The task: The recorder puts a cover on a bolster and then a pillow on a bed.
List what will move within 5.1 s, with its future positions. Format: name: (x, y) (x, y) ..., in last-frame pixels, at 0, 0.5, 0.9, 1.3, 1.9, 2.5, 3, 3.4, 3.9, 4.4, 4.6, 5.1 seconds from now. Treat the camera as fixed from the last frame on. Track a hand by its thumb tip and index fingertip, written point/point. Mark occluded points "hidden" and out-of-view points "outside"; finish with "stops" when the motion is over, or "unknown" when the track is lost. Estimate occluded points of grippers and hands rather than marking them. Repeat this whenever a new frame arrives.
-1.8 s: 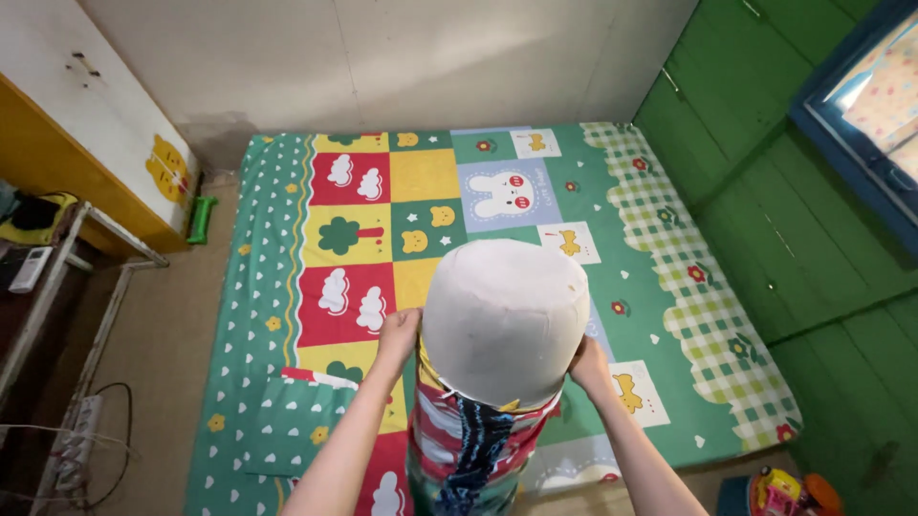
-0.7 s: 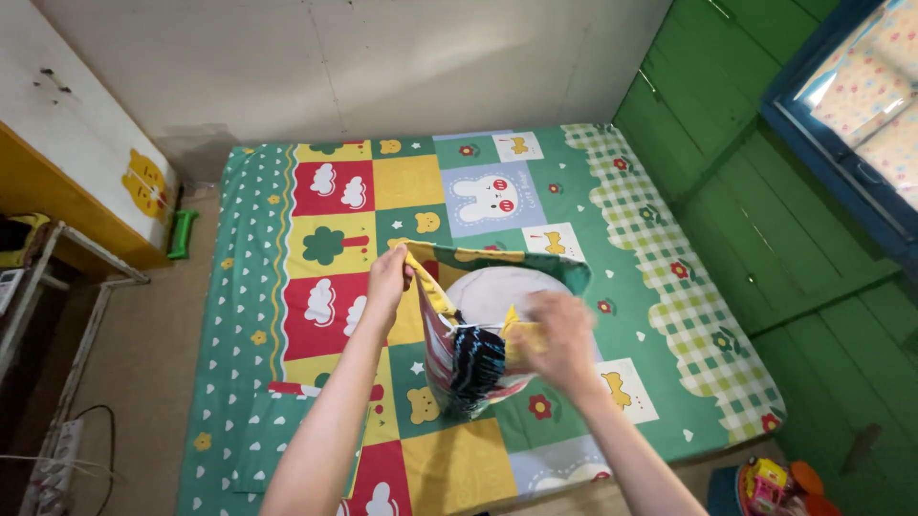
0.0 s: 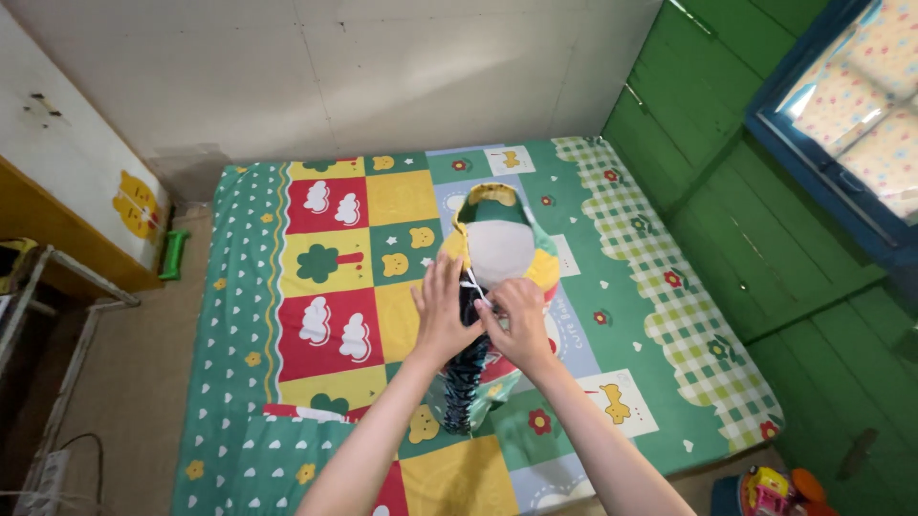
bolster in a colorful drawstring cover: (488, 308) (498, 322) (482, 327) (478, 332) (482, 347) (497, 364) (502, 391) (508, 412) (496, 416) (479, 384) (473, 373) (483, 371)
left hand: (489, 313)/(455, 258) (520, 304)/(524, 289) (493, 277)/(496, 267) (489, 273)/(488, 258) (501, 291)/(507, 292) (507, 337)/(507, 330) (520, 378)/(522, 379) (509, 410)/(507, 406) (494, 419)/(494, 413) (495, 364)/(487, 365) (496, 341)/(491, 346) (509, 334)/(497, 336)
right hand: (478, 307)/(490, 301) (500, 328)/(508, 317) (513, 373)/(535, 384) (523, 445)/(549, 460) (694, 315)/(671, 307) (801, 360)/(788, 410) (744, 361)/(689, 345) (599, 246)/(560, 261) (458, 247)/(438, 266) (515, 288)/(514, 293) (494, 368)/(490, 357) (477, 350)/(487, 349)

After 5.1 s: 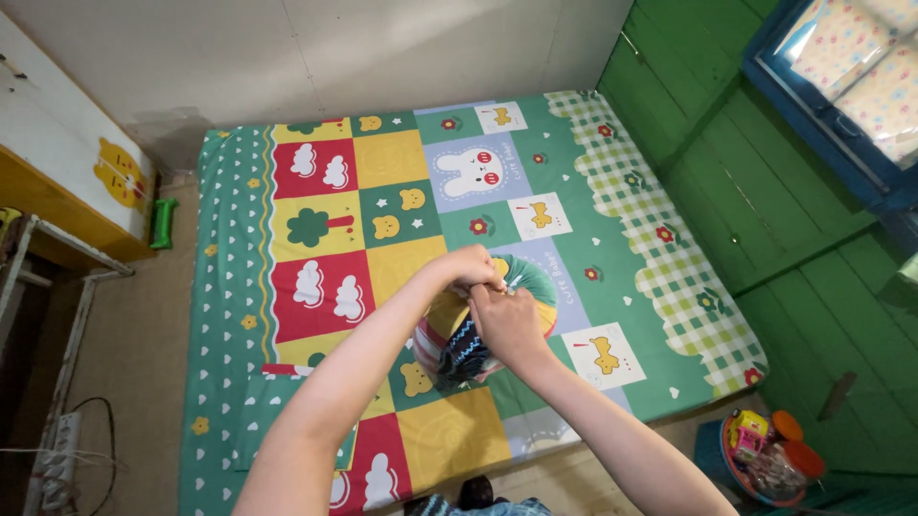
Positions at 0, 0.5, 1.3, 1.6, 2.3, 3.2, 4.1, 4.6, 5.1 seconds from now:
bolster in a colorful drawstring cover: (478, 322) (477, 314) (493, 350) (486, 331) (475, 333) (469, 326) (482, 313) (473, 299) (484, 286)
left hand: (503, 286)/(491, 290) (497, 273)/(500, 278) (512, 336)/(509, 335) (491, 318)/(498, 315) (469, 307)/(473, 311) (465, 282)/(454, 271) (462, 241)/(443, 237) (455, 228)/(442, 225) (436, 261)/(429, 250)
right hand: (471, 302)/(481, 300) (536, 309)/(533, 312) (554, 239)/(561, 265) (598, 286)/(591, 298) (485, 308)/(479, 298) (483, 302)/(480, 291) (481, 272)/(486, 270) (490, 266)/(499, 233) (526, 246)/(536, 230)

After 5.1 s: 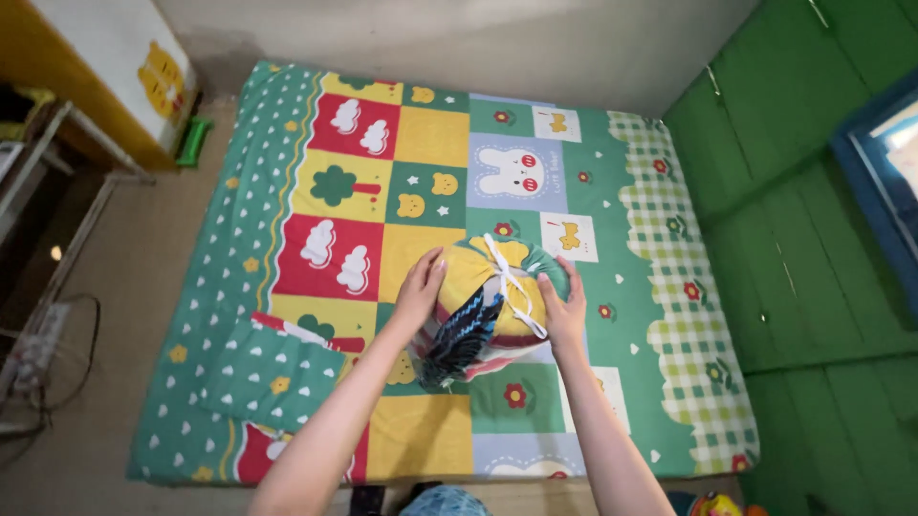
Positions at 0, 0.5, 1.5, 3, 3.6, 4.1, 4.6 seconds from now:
bolster in a colorful drawstring cover: (485, 305) (459, 303) (300, 406) (358, 308) (449, 269) (466, 274) (483, 272)
left hand: (442, 266)/(439, 251) (441, 311)/(412, 259) (244, 410)/(233, 389) (257, 341)/(238, 290) (355, 283)/(348, 263) (364, 275)/(361, 267) (392, 285)/(375, 262)
right hand: (541, 276)/(557, 260) (508, 257)/(524, 238) (375, 406)/(351, 419) (425, 343)/(409, 330) (473, 294)/(469, 286) (469, 298)/(467, 296) (495, 289)/(488, 288)

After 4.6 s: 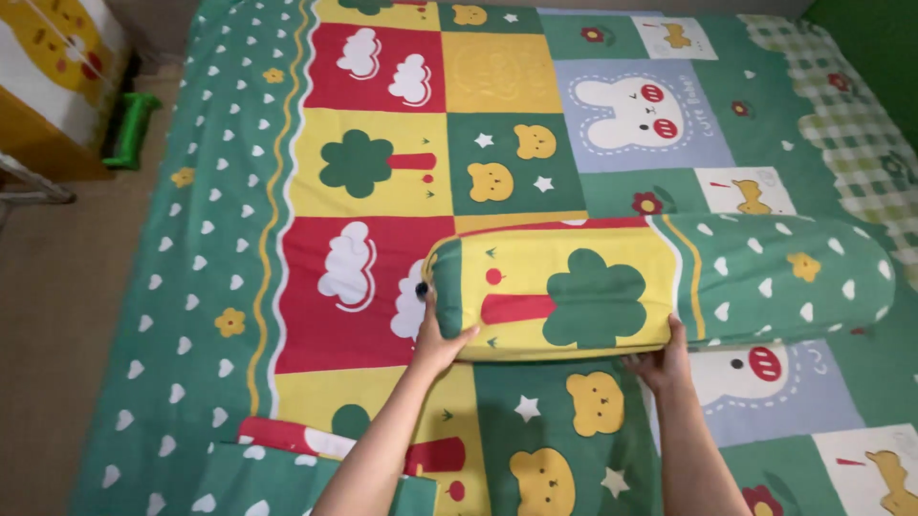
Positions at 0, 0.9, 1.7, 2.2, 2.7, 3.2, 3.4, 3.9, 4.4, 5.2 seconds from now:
bolster in a colorful drawstring cover: (653, 287) (638, 302) (626, 259) stops
left hand: (476, 328)/(434, 286) (473, 358)/(435, 332) (453, 302)/(424, 258) (422, 343)/(402, 287) (297, 465)/(257, 334) unknown
right hand: (673, 316)/(645, 313) (616, 328)/(605, 324) (548, 337)/(588, 325) (575, 398)/(592, 377) outside/(721, 490) outside unknown

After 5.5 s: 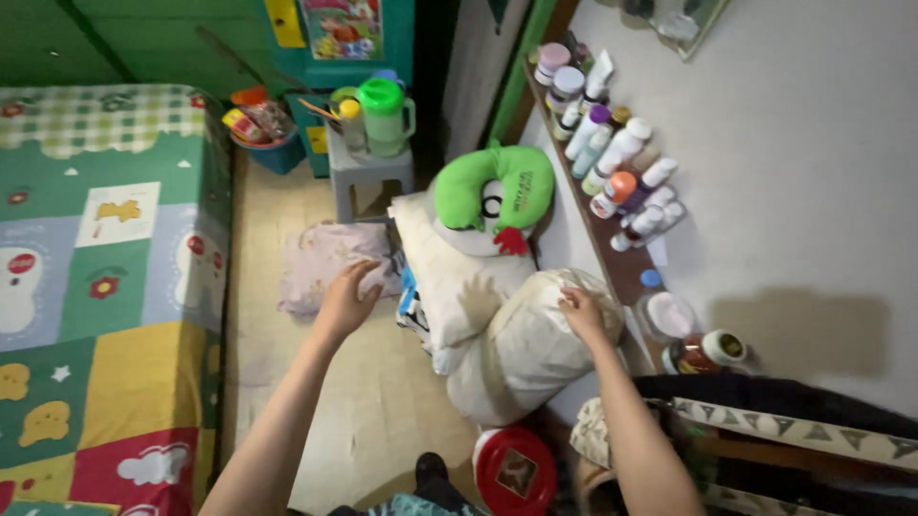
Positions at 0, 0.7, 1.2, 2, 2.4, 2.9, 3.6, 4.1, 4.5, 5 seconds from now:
bare off-white bolster: (531, 348) (529, 340) (499, 383) outside outside outside outside (1, 478) (1, 473) outside
left hand: (380, 286)/(375, 262) (392, 319)/(386, 298) (351, 362)/(343, 338) outside outside outside outside outside outside outside
right hand: (559, 299)/(562, 290) (563, 315)/(572, 309) (502, 351)/(515, 362) (188, 441)/(219, 418) outside outside outside (26, 512)/outside outside (9, 505)/outside

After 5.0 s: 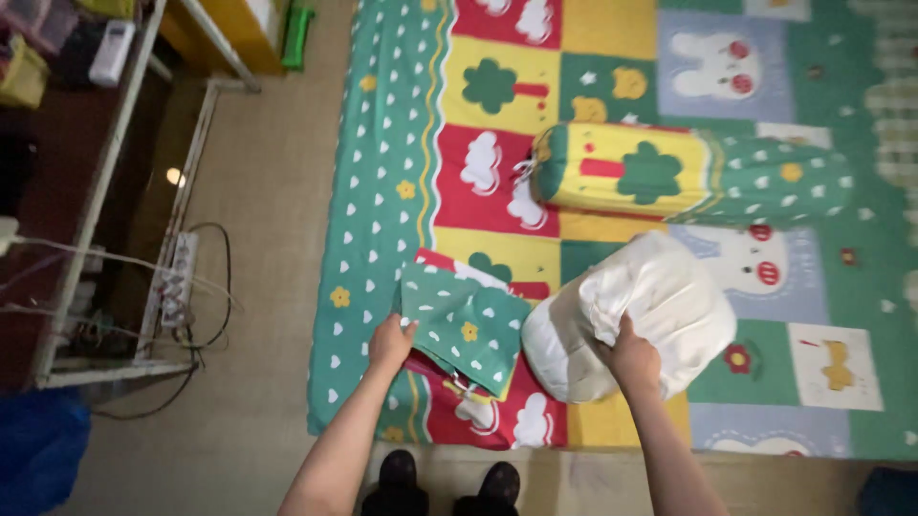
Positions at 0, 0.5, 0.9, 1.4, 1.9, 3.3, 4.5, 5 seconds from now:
bare off-white bolster: (631, 318) (621, 362) (680, 418) (557, 503) outside stops
green heart-print cover: (463, 324) (513, 369) (591, 386) (745, 386) (680, 386) (671, 427) outside (808, 498)
left hand: (416, 323)/(401, 318) (488, 283)/(470, 276) (562, 221)/(578, 213) (692, 280)/(709, 250) (677, 345)/(659, 327) (671, 374)/(661, 356) (744, 423)/(755, 410) (639, 423)/(656, 425)
right hand: (591, 343)/(628, 315) (705, 446)/(723, 396) outside outside (643, 375)/(666, 344) (634, 406)/(661, 383) (834, 491)/(844, 467) (893, 468)/(902, 447)

